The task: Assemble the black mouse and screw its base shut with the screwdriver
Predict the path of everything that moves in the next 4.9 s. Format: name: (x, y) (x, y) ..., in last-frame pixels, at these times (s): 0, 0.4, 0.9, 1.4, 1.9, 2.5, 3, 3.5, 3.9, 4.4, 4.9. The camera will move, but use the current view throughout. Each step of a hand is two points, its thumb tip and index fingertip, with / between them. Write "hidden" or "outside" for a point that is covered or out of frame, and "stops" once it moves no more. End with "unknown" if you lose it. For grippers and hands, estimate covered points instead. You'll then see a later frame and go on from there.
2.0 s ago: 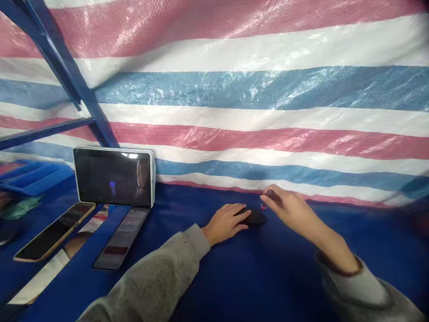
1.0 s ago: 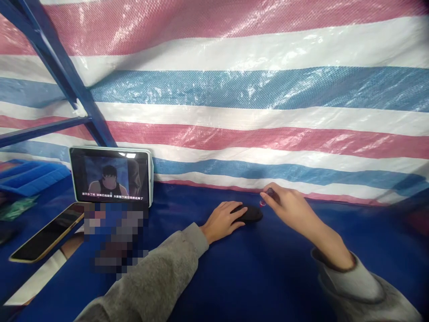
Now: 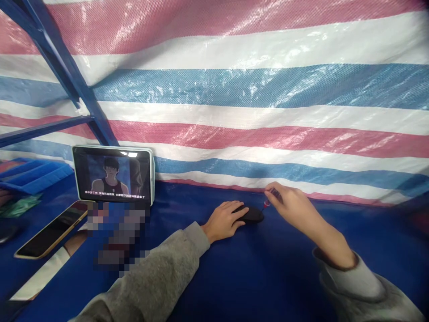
small screwdriver with clear and red handle: (267, 202) (269, 194) (276, 198) (271, 233) (272, 234) stops
black mouse top shell: (249, 214) (240, 202) (240, 203) (245, 214) (245, 212) (250, 201) (241, 211) (243, 204) (240, 198) stops
left hand: (245, 223)/(250, 210) (240, 209)/(241, 199) (241, 210)/(242, 200) (245, 224)/(247, 208) (246, 219)/(245, 206) (216, 185)/(223, 185) (241, 226)/(242, 203) (241, 220)/(235, 189) (236, 215)/(237, 211) stops
right hand: (267, 192)/(265, 193) (274, 185)/(273, 183) (279, 188)/(277, 190) (270, 213)/(269, 213) (252, 222)/(250, 204) (252, 201)/(248, 196) (243, 213)/(241, 206) (249, 201)/(244, 196) (249, 197)/(245, 194) (288, 221)/(285, 209) (300, 267)/(303, 246)

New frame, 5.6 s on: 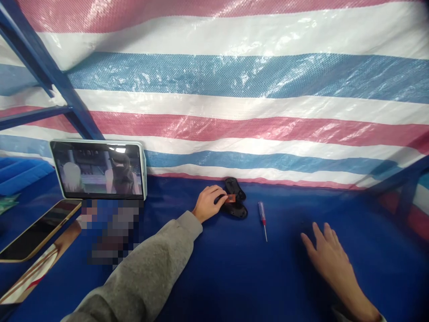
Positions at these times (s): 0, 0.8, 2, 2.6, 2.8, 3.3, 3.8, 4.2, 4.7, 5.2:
left hand: (227, 196)/(228, 196) (227, 195)/(228, 195) (228, 196)/(228, 196) (228, 197)/(229, 196) (228, 197)/(229, 196) (226, 193)/(227, 193) (230, 198)/(230, 197) (230, 198)/(231, 197) (221, 187)/(224, 194) (222, 188)/(223, 196)
right hand: (302, 234)/(312, 225) (294, 235)/(297, 222) (292, 220)/(289, 219) (300, 229)/(298, 229) (302, 229)/(299, 226) (311, 230)/(311, 224) (296, 227)/(297, 229) (298, 228)/(297, 230) (293, 226)/(294, 226) (295, 224)/(295, 227)

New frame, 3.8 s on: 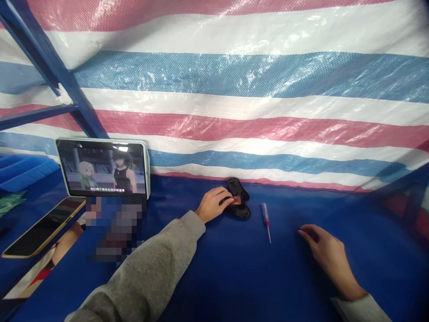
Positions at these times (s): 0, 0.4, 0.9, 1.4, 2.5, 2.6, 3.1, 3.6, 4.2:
small green and copper circuit board: (235, 199) (235, 200) (229, 190) (230, 191) (231, 193) stops
left hand: (233, 199)/(234, 198) (233, 199)/(234, 198) (225, 187)/(227, 195) (226, 188)/(227, 196) (227, 189)/(229, 195) (227, 189)/(229, 196) (228, 190)/(230, 194) (235, 196)/(234, 183) (232, 196)/(232, 183)
right hand: (300, 229)/(301, 231) (302, 230)/(301, 232) (298, 228)/(298, 227) (299, 226)/(299, 229) (268, 210)/(267, 214) (262, 207)/(261, 212) (246, 192)/(243, 188) (241, 188)/(241, 192) (239, 196)/(233, 184)

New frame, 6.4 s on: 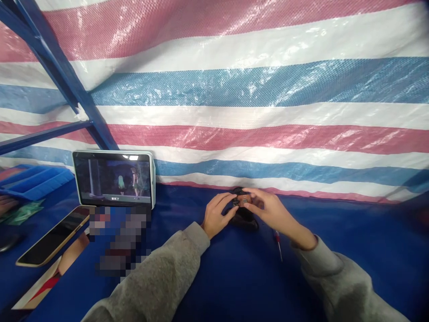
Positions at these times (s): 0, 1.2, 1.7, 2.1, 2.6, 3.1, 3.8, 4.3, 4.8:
black mouse top shell: (240, 191) (242, 197) (243, 198) (243, 202) (242, 211) stops
small green and copper circuit board: (242, 200) (239, 218) (239, 217) (239, 218) hidden hidden hidden hidden hidden
left hand: (237, 207)/(238, 197) (233, 219)/(237, 212) (235, 217)/(236, 212) (238, 213)/(234, 192) (240, 229)/(237, 192) (239, 228)/(237, 193) (239, 218)/(239, 197) (240, 218)/(245, 208) (240, 218)/(245, 207)
right hand: (245, 203)/(241, 192) (253, 208)/(249, 206) (254, 200)/(253, 202) (258, 194)/(255, 196) (249, 218)/(240, 199) (245, 223)/(236, 207) (248, 209)/(242, 200) (264, 217)/(264, 218) (265, 221)/(265, 223)

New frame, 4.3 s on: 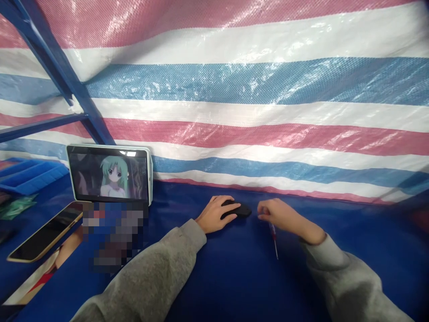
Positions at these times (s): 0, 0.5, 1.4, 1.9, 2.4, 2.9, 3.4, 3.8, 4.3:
small screwdriver with clear and red handle: (273, 235) (273, 235) (274, 235) (266, 213) (265, 199) (243, 192) (242, 192) (243, 192) (244, 189)
left hand: (237, 216)/(242, 206) (237, 216)/(242, 205) (237, 215)/(242, 205) (236, 216)/(242, 205) (237, 216)/(241, 206) (235, 211)/(237, 201) (232, 208)/(234, 205) (231, 206)/(233, 204) (228, 201)/(229, 202)
right hand: (260, 215)/(260, 216) (261, 219)/(261, 221) (260, 210)/(260, 211) (269, 190)/(271, 199) (274, 182)/(273, 185) (252, 173)/(250, 176) (255, 175)/(252, 178) (249, 182)/(250, 176) (254, 179)/(257, 178)

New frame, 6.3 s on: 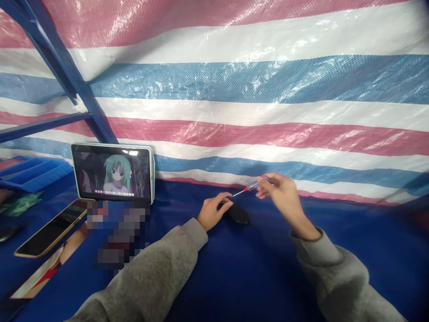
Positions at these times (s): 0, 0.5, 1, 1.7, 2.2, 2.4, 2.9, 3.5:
small screwdriver with clear and red handle: (248, 189) (260, 187) (256, 192) (253, 195) (255, 197) (255, 198) stops
left hand: (231, 203)/(232, 196) (243, 221)/(243, 202) (242, 220)/(243, 201) (242, 220)/(242, 202) (243, 221)/(244, 202) (244, 222)/(246, 203) (244, 220)/(246, 203) (242, 220)/(247, 205)
right hand: (257, 177)/(260, 181) (266, 173)/(270, 176) (254, 182)/(257, 185) (248, 187)/(252, 189) (254, 188)/(253, 188) (255, 187)/(252, 190) (254, 188)/(255, 190) (257, 189)/(255, 186)

